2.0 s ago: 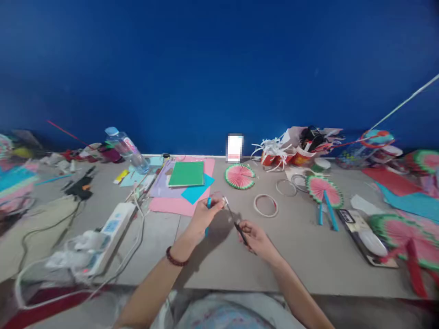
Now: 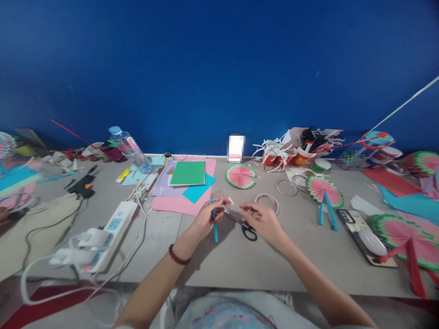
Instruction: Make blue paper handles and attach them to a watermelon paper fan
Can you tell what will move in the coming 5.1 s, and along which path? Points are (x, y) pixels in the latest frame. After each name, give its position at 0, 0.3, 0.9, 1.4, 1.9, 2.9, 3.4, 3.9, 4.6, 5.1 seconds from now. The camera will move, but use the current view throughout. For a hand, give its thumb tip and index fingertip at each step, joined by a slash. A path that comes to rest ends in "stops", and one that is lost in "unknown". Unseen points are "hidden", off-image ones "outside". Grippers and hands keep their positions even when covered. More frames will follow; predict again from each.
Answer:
blue paper handle: (215, 221) (215, 223) (215, 222) (216, 222) (218, 223) (230, 219) (239, 218) (242, 223) stops
small white tape piece: (230, 200) (231, 201) (232, 203) (231, 205) (234, 206) (237, 192) (233, 201) (230, 204) (231, 206) hidden
left hand: (224, 200)/(230, 203) (225, 201)/(231, 205) (227, 202)/(231, 206) (223, 197)/(226, 204) (221, 196)/(221, 207) (228, 203)/(228, 202) (230, 204)/(228, 203) (231, 206)/(232, 205) stops
right hand: (242, 212)/(239, 210) (235, 204)/(235, 206) (234, 205)/(236, 211) (234, 208)/(236, 213) (234, 209)/(236, 211) (230, 214)/(237, 200) (236, 204)/(237, 207) (233, 207)/(233, 211) stops

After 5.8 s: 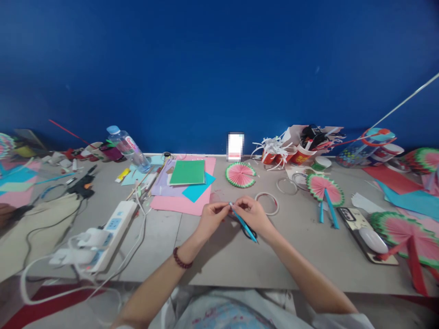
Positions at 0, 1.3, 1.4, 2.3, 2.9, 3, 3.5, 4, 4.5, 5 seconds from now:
blue paper handle: (242, 222) (241, 221) (242, 221) (200, 228) (209, 234) (210, 234) (210, 234) (210, 235) (202, 274) (206, 267)
left hand: (232, 207)/(233, 206) (229, 203)/(232, 207) (230, 204)/(232, 208) (220, 203)/(219, 211) (216, 203)/(217, 209) (216, 204)/(218, 209) (217, 204)/(218, 210) (218, 204)/(218, 210) (222, 238)/(223, 241) (240, 256)/(244, 246)
right hand: (233, 206)/(236, 211) (230, 207)/(232, 208) (230, 207)/(232, 208) (234, 206)/(229, 206) (230, 216)/(226, 216) (230, 216)/(226, 217) (231, 216)/(226, 217) (230, 216)/(225, 218) (226, 218)/(223, 219) (226, 217)/(225, 220)

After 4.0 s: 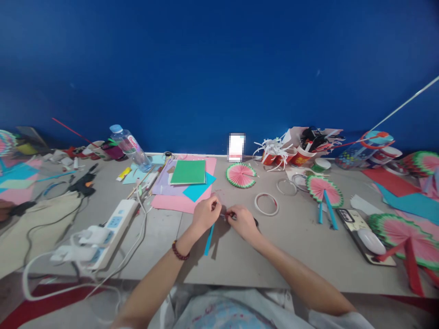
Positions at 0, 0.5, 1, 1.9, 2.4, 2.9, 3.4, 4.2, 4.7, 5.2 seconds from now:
blue paper handle: (211, 234) (202, 273) (206, 266) (213, 255) (239, 213) (235, 206) stops
small white tape piece: hidden (221, 216) (224, 218) (235, 196) (237, 196) (228, 200) stops
left hand: (218, 204)/(219, 210) (223, 237)/(223, 240) (239, 256)/(244, 246) (235, 228)/(239, 225) (230, 195)/(229, 196) (224, 195)/(226, 199) (226, 197)/(229, 202) (227, 198)/(229, 203) (230, 201)/(230, 201) (231, 202)/(229, 203)
right hand: (230, 216)/(225, 218) (226, 218)/(224, 219) (226, 217)/(225, 219) (236, 200)/(238, 200) (239, 200)/(240, 195) (234, 203)/(232, 205) (232, 204)/(235, 201) stops

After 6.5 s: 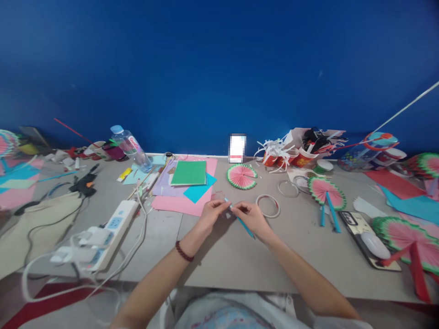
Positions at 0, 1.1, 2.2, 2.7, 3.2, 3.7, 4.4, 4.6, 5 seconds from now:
blue paper handle: (241, 220) (234, 215) (225, 198) (220, 200) (222, 202) (218, 195) (225, 201) stops
white tape roll: (268, 206) (268, 206) (268, 206) (266, 204) (247, 194) (232, 198) (235, 200) stops
left hand: (232, 202)/(229, 209) (221, 195)/(221, 201) (225, 197)/(226, 202) (225, 197)/(223, 201) (227, 199)/(226, 197) (226, 199)/(228, 198) (236, 209)/(236, 200) stops
right hand: (231, 209)/(232, 214) (228, 211)/(225, 214) (231, 207)/(227, 208) (253, 207)/(260, 209) (248, 198)/(247, 201) (235, 213)/(234, 210) (236, 207)/(238, 196) (235, 206)/(234, 200) (237, 205)/(235, 203)

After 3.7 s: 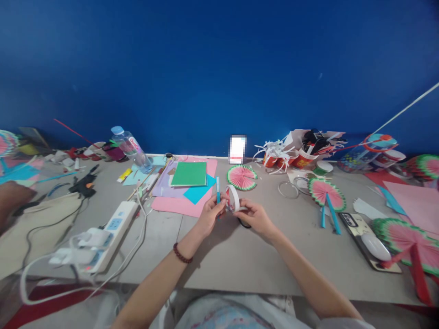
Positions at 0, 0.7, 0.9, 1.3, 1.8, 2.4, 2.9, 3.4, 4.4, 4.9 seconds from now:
black-handled scissors: (244, 222) (244, 222) (244, 222) (244, 222) (244, 222) (244, 222) (244, 222) (244, 222) (245, 215) (263, 211)
blue paper handle: (219, 196) (226, 202) (227, 202) (225, 201) (226, 202) (225, 202) (228, 204) (232, 206) (216, 198) (216, 197)
left hand: (226, 200)/(228, 200) (237, 210)/(236, 201) (238, 211)/(235, 200) (238, 211)/(233, 202) (238, 211)/(234, 202) (238, 211)/(233, 203) (238, 211)/(234, 203) (237, 209)/(236, 202) (228, 199)/(225, 193) (227, 200)/(224, 194)
right hand: (235, 214)/(234, 212) (236, 208)/(238, 197) (236, 208)/(234, 201) (237, 206)/(236, 204) (237, 206)/(236, 203) (236, 207)/(236, 205) (237, 206)/(238, 206) (240, 206)/(237, 205) (245, 218)/(248, 218) (271, 216)/(272, 215)

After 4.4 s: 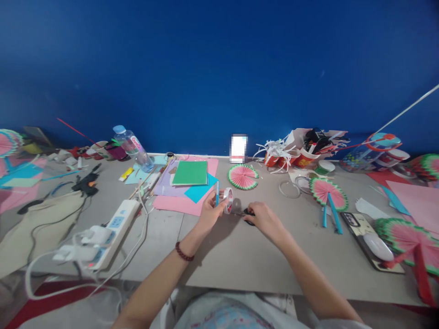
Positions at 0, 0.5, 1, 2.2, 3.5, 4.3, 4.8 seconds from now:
black-handled scissors: (246, 214) (265, 210) (263, 210) (261, 212) stops
blue paper handle: (217, 196) (217, 196) (223, 200) (230, 205) stops
white tape roll: (228, 201) (226, 199) (230, 202) (234, 206) stops
left hand: (229, 198)/(226, 192) (229, 198)/(225, 192) (234, 204)/(230, 194) (238, 210)/(236, 200) (239, 212)/(237, 201) stops
right hand: (246, 217)/(249, 217) (272, 215)/(273, 215) (266, 216)/(266, 215) (265, 219)/(265, 218) (266, 218)/(265, 219) (266, 218)/(266, 219) (266, 222)/(268, 222)

